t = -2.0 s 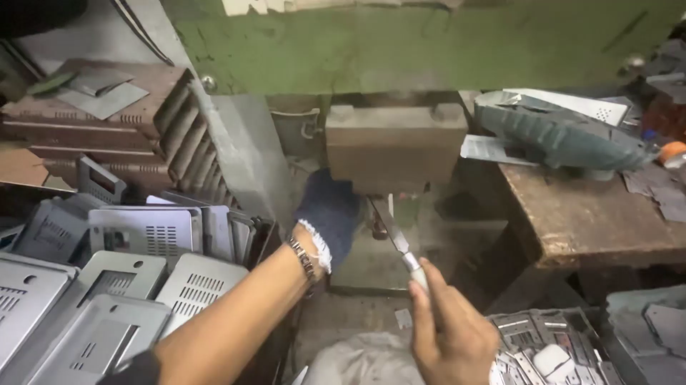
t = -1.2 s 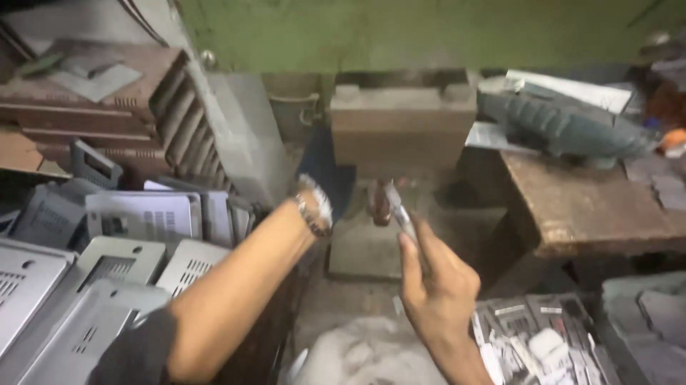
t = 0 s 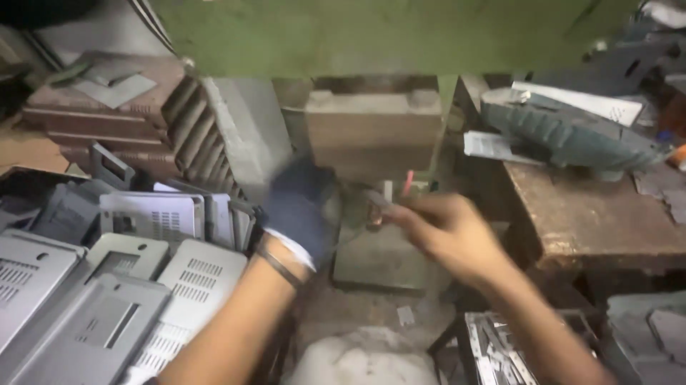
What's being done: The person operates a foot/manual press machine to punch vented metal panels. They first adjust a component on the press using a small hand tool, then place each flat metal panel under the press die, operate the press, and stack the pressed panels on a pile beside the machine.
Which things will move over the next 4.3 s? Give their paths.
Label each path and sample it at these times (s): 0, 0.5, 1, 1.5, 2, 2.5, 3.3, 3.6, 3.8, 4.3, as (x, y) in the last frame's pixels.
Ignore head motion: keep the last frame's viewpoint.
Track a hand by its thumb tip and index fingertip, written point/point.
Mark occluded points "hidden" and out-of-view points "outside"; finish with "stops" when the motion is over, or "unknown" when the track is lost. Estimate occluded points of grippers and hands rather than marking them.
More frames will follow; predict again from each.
flat metal file with pale handle: (381, 203) (378, 200) (389, 194) (387, 205) (403, 208) (396, 207) (398, 230) (394, 217) (395, 221) (396, 212)
left hand: (370, 201)/(370, 196) (322, 178)/(331, 164) (333, 171)/(336, 166) (336, 167)/(340, 158) (369, 185)/(372, 180) (344, 176)/(348, 172) (358, 201)/(359, 195) (353, 196)/(355, 182) (353, 199)/(360, 187) (362, 187)/(359, 185)
right hand: (396, 214)/(393, 227) (396, 208)/(408, 233) (410, 208)/(420, 227) (404, 213)/(410, 237) (427, 231)/(427, 250) (425, 226)/(427, 250) (423, 253)/(413, 261) (413, 239)/(412, 265) (419, 243)/(423, 268) (412, 235)/(416, 268)

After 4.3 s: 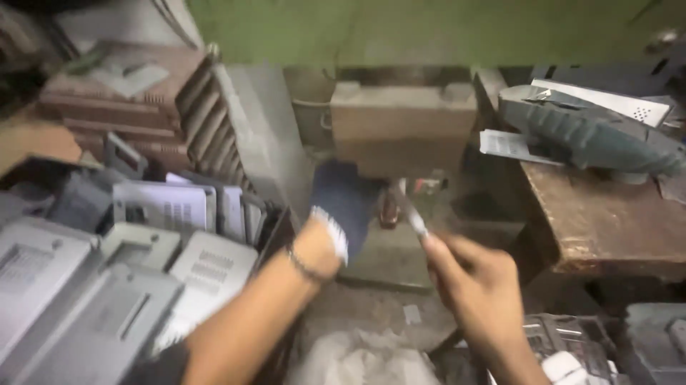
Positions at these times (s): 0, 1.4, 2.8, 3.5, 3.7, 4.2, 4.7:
flat metal file with pale handle: (411, 214) (414, 222) (400, 225) (397, 212) (396, 219) (395, 236) (406, 228)
left hand: (373, 187)/(370, 185) (368, 205)/(372, 192) (364, 187)/(370, 178) (374, 192)/(381, 186) (377, 186)/(385, 177) (357, 203)/(369, 192) (376, 176)/(386, 165)
right hand: (428, 239)/(430, 272) (428, 239)/(431, 272) (418, 252)/(406, 264) (407, 243)/(419, 262) (410, 245)/(415, 234) (415, 259)/(421, 244) (415, 231)/(427, 254)

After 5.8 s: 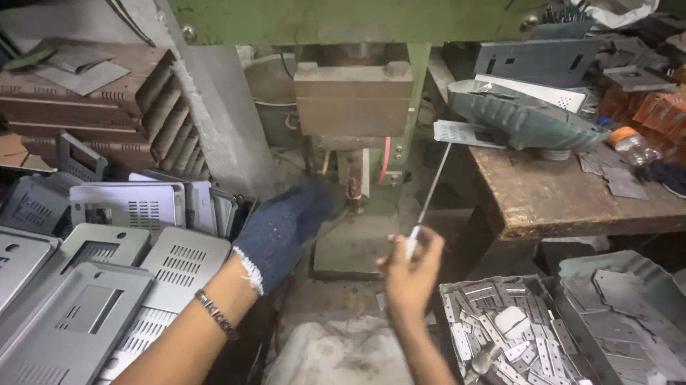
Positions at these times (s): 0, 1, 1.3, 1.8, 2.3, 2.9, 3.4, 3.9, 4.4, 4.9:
flat metal file with pale handle: (426, 205) (376, 220) (395, 236) (370, 193) (370, 200) (369, 198) (369, 188) (351, 178) (379, 196) (379, 186)
left hand: (312, 223)/(327, 201) (308, 212)/(326, 208) (347, 222)/(362, 220) (335, 168)/(339, 155) (346, 186)/(345, 177) (343, 158)/(339, 157) (345, 186)/(346, 175) (332, 187)/(338, 178) (352, 185)/(352, 178) (343, 166)/(341, 161)
right hand: (395, 237)/(408, 229) (365, 251)/(371, 243) (416, 273)/(394, 261) (376, 217)/(386, 206) (384, 215)/(384, 209) (382, 214)/(389, 197) (378, 208)/(389, 196) (360, 189)/(367, 175) (404, 222)/(407, 207) (386, 213)/(390, 200)

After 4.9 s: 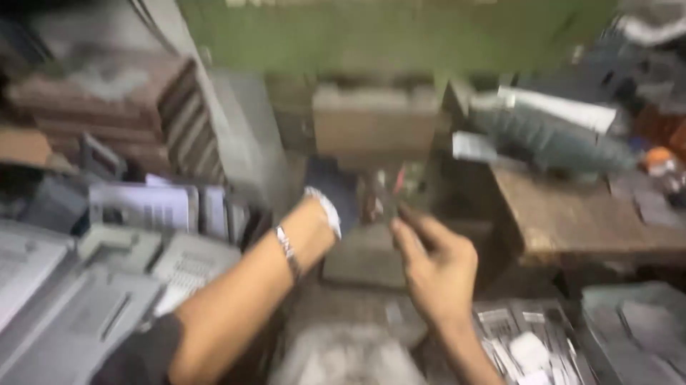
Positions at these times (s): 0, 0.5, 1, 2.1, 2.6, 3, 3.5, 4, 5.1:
flat metal file with pale handle: (392, 209) (389, 214) (388, 220) (373, 231) (378, 210) (377, 208) (376, 225) (380, 210) (381, 242)
left hand: (355, 180)/(354, 174) (357, 179)/(356, 173) (360, 203)/(361, 204) (356, 184)/(362, 180) (380, 193)/(391, 190) (384, 213)/(391, 226) (376, 213)/(382, 223) (386, 213)/(384, 231) (392, 250)/(389, 240)
right hand: (398, 238)/(403, 223) (394, 248)/(401, 229) (408, 239)/(407, 226) (387, 260)/(365, 255) (379, 220)/(364, 230) (378, 225)/(358, 239) (381, 246)/(362, 247) (379, 236)/(363, 247) (382, 261)/(359, 267)

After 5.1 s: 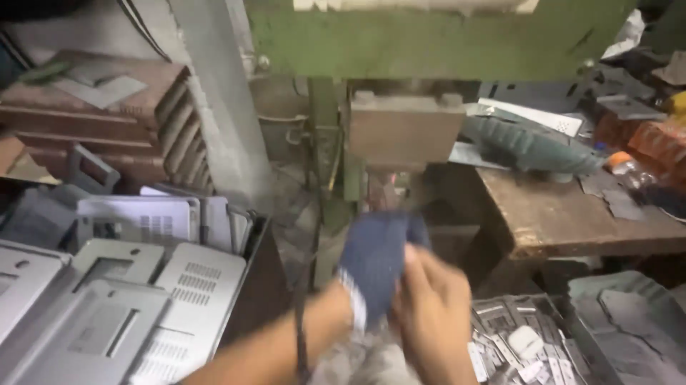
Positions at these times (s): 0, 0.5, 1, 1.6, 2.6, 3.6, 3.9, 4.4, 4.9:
flat metal file with pale handle: (399, 235) (404, 247) (391, 266) (457, 240) (410, 240) (405, 224) (399, 224) (395, 238) (403, 221)
left hand: (407, 243)/(404, 234) (408, 223)/(409, 235) (380, 260)/(392, 266) (318, 301)/(335, 295) (400, 210)/(414, 223) (401, 227)/(399, 255) (409, 219)/(414, 234) (394, 225)/(402, 238) (399, 220)/(405, 249)
right hand: (404, 252)/(382, 259) (418, 246)/(404, 267) (399, 306)/(396, 289) (431, 284)/(434, 263) (411, 227)/(406, 247) (410, 242)/(397, 266) (409, 218)/(398, 249) (402, 236)/(391, 283) (406, 218)/(400, 252)

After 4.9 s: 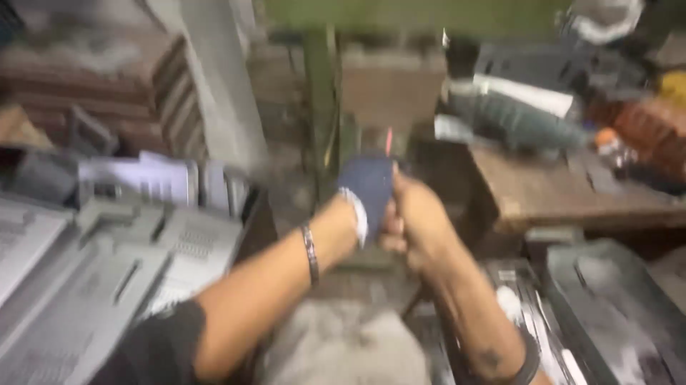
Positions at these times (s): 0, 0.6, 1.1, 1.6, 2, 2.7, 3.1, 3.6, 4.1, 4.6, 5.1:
flat metal file with pale handle: (391, 174) (392, 190) (492, 275) (536, 313) (548, 349) stops
vented metal panel with square window: (91, 319) (91, 319) (112, 279) (58, 244) (212, 253) (371, 294) (334, 290) (340, 278) (349, 262) (346, 258) (334, 235)
small metal hinge: hidden hidden hidden hidden hidden hidden hidden (449, 270) (383, 292) (378, 287) (370, 258)
left hand: (389, 182)/(394, 209) (394, 166)/(403, 179) (170, 298)/(162, 262) (109, 336)/(115, 298) (214, 258)/(220, 228) (347, 316)/(356, 311) (306, 312)/(319, 302) (325, 319)/(333, 308) (349, 312)/(354, 293) (347, 310)/(346, 287) (319, 265)/(331, 248)
right hand: (396, 175)/(389, 207) (402, 188)/(398, 233) unknown

